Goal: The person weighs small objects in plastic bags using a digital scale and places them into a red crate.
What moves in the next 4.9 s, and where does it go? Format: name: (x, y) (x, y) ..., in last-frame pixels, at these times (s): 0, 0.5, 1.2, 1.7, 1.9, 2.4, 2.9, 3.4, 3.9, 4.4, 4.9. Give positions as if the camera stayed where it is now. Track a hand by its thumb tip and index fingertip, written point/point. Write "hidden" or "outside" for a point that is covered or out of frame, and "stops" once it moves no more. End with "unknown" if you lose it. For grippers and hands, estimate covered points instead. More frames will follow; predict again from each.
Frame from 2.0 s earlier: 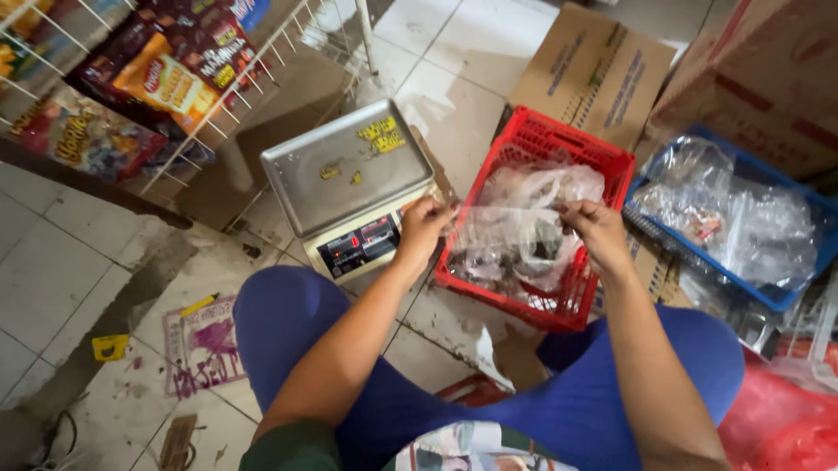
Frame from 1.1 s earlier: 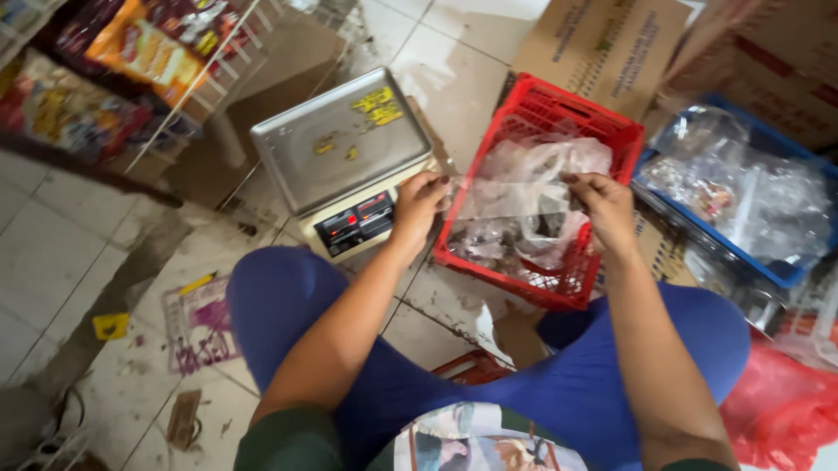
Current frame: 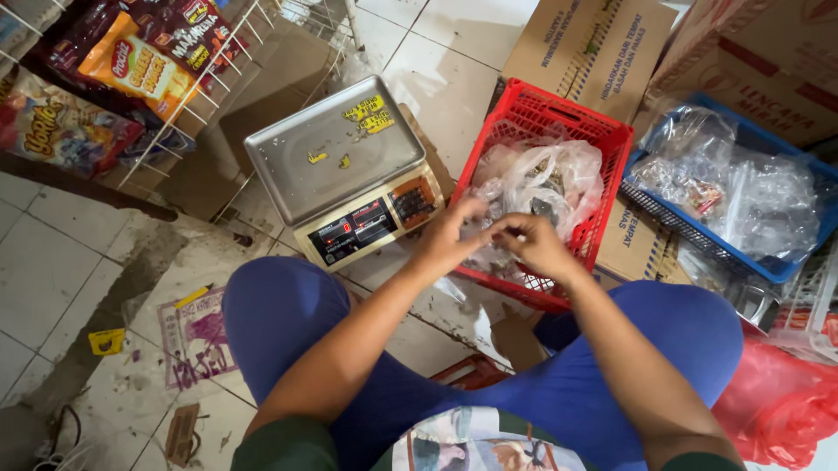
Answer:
small clear plastic bag: (490, 225) (467, 246) (480, 233) (495, 233) (493, 236) (475, 232) (483, 220) (475, 219) (476, 223) (469, 220) (480, 225)
left hand: (492, 234)/(487, 210) (484, 227)/(487, 235) (481, 221)/(486, 238) (490, 234)/(495, 235) (498, 241)/(490, 246) (473, 214)/(472, 225) (473, 218)/(474, 218) (474, 225)/(465, 224) (467, 216)/(458, 213) (458, 217)/(456, 208) (484, 240)/(482, 239)
right hand: (502, 235)/(494, 231) (471, 240)/(468, 233) (461, 249)/(454, 230) (501, 214)/(501, 189) (497, 218)/(496, 195) (478, 230)/(481, 226) (497, 214)/(501, 215) (484, 227)/(484, 208) (488, 220)/(487, 214) (477, 233)/(473, 218) (486, 231)/(485, 215)

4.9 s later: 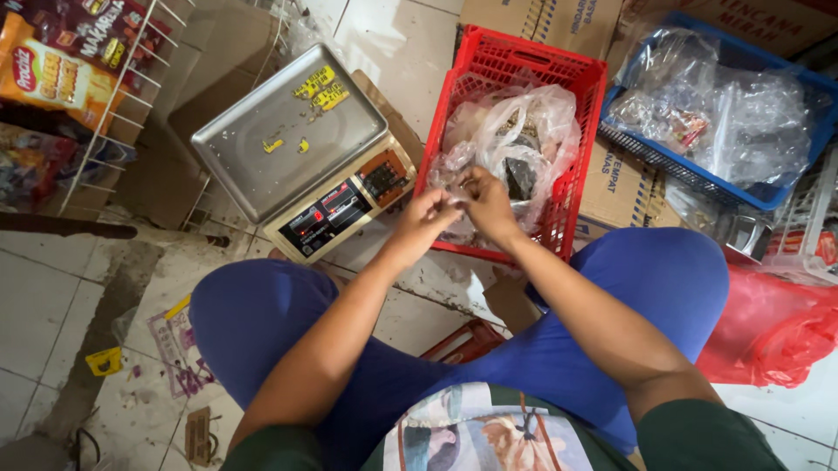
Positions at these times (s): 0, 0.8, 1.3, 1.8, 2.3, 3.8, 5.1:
small clear plastic bag: (456, 199) (458, 205) (459, 213) (460, 213) (464, 208) (470, 213) (459, 203)
left hand: (460, 215)/(458, 214) (451, 210)/(446, 199) (453, 211)/(450, 200) (453, 215)/(450, 203) (454, 208)/(452, 201) (460, 198)/(458, 196) (450, 200)/(448, 195)
right hand: (464, 203)/(460, 187) (482, 184)/(477, 172) (494, 178)/(485, 164) (498, 195)/(497, 180) (530, 154)/(523, 157) (496, 155)/(494, 173) (497, 170)/(501, 170)

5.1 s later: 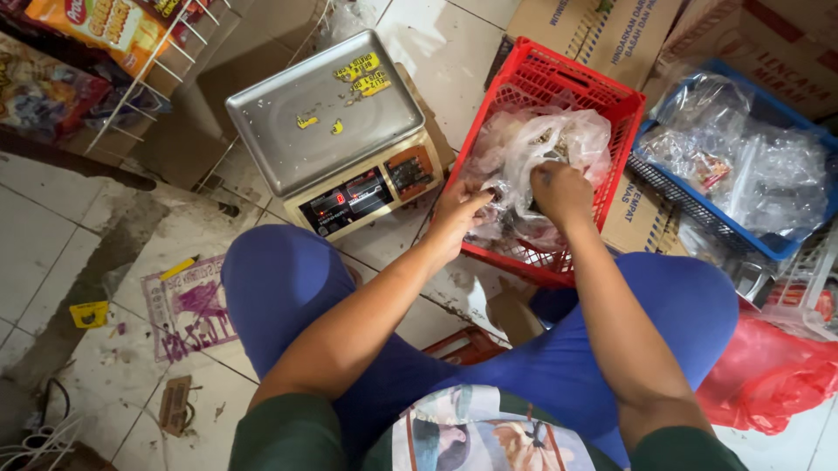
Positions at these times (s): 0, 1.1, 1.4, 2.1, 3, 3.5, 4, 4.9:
small clear plastic bag: (492, 201) (488, 202) (486, 206) (491, 198) (405, 110) (368, 103) (368, 103) (478, 184)
left hand: (488, 196)/(485, 191) (460, 188)/(466, 188) (466, 194)/(465, 196) (460, 175)/(466, 188) (413, 184)/(418, 186) (447, 201)/(439, 199) (454, 209)/(438, 191) (456, 166)/(457, 165)
right hand: (534, 175)/(537, 177) (502, 196)/(503, 186) (503, 191)/(504, 181) (529, 175)/(530, 167) (414, 92)/(414, 89) (446, 131)/(447, 119) (392, 156)/(402, 94) (489, 176)/(489, 173)

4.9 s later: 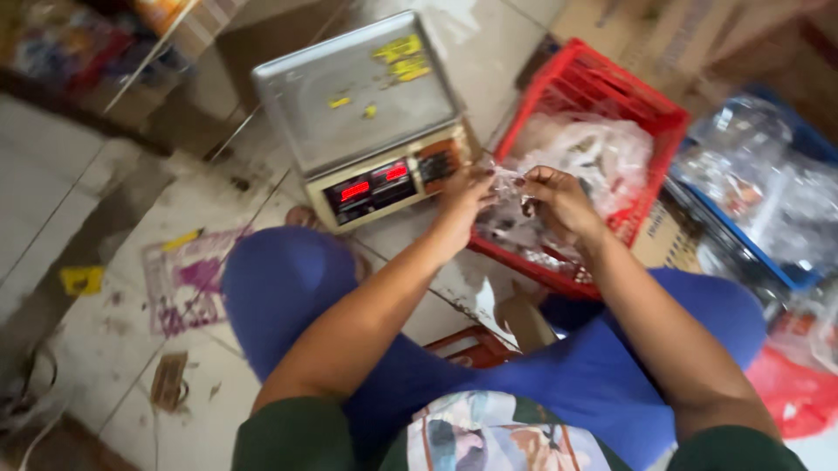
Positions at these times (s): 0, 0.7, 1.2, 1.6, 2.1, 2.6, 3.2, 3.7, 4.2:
small clear plastic bag: (508, 194) (522, 196) (524, 203) (530, 203) (535, 204) (539, 212) (545, 211) (541, 214) (531, 213)
left hand: (491, 174)/(490, 173) (514, 176)/(512, 178) (519, 204)/(516, 197) (526, 203)/(522, 188) (532, 196)/(528, 194) (536, 202)/(532, 201) (539, 198)/(538, 195) (542, 206)/(535, 197) (534, 203)/(527, 194)
right hand: (523, 188)/(523, 185) (539, 196)/(537, 192) (558, 192)/(548, 189) (553, 211)/(554, 198) (585, 184)/(583, 189) (629, 161)/(621, 187) (620, 168)/(606, 193) (633, 166)/(625, 194) (577, 186)/(573, 191)

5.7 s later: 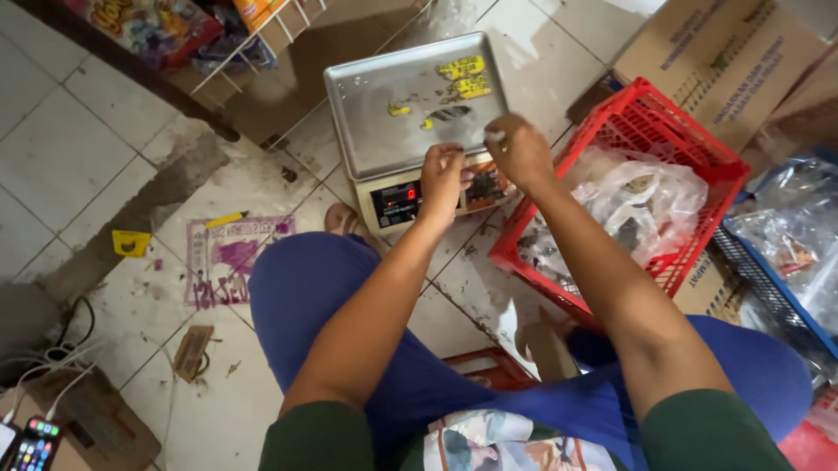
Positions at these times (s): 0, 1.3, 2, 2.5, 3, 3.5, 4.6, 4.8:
small clear plastic bag: (456, 116) (501, 171) (550, 245) (533, 259) (568, 221) (593, 259) (567, 232) (554, 226)
left hand: (460, 153)/(458, 149) (505, 159)/(470, 125) (557, 238)/(561, 237) (548, 247)/(543, 255) (539, 195)/(533, 193) (587, 261)/(595, 255) (568, 222)/(565, 216) (555, 208)/(552, 205)
right hand: (489, 142)/(489, 129) (502, 166)/(499, 165) (561, 241)/(555, 226) (561, 257)/(549, 224) (582, 210)/(574, 210) (569, 251)/(560, 213) (568, 220)/(570, 218) (564, 224)/(567, 219)

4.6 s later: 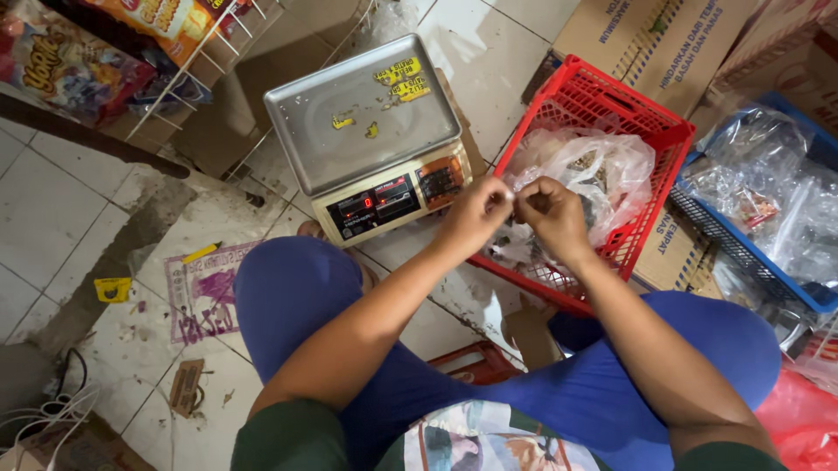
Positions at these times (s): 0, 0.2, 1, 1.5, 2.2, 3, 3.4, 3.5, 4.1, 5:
small clear plastic bag: (513, 213) (503, 210) (511, 210) (493, 209) (509, 205) (517, 208) (502, 210) (505, 208) (522, 217) (503, 225)
left hand: (511, 203)/(507, 198) (502, 193)/(500, 190) (505, 206)/(509, 189) (491, 189)/(494, 190) (519, 213)/(512, 196) (515, 217)/(514, 198) (506, 217)/(509, 199) (512, 220)/(514, 201) (519, 239)/(525, 223) (489, 251)/(484, 235)
right hand: (515, 202)/(516, 199) (510, 206)/(511, 201) (517, 196)/(520, 195) (505, 207)/(508, 206) (508, 209)/(503, 195) (563, 170)/(559, 179) (575, 197)/(575, 187) (578, 211)/(582, 209) (532, 211)/(531, 216) (550, 266)/(546, 261)

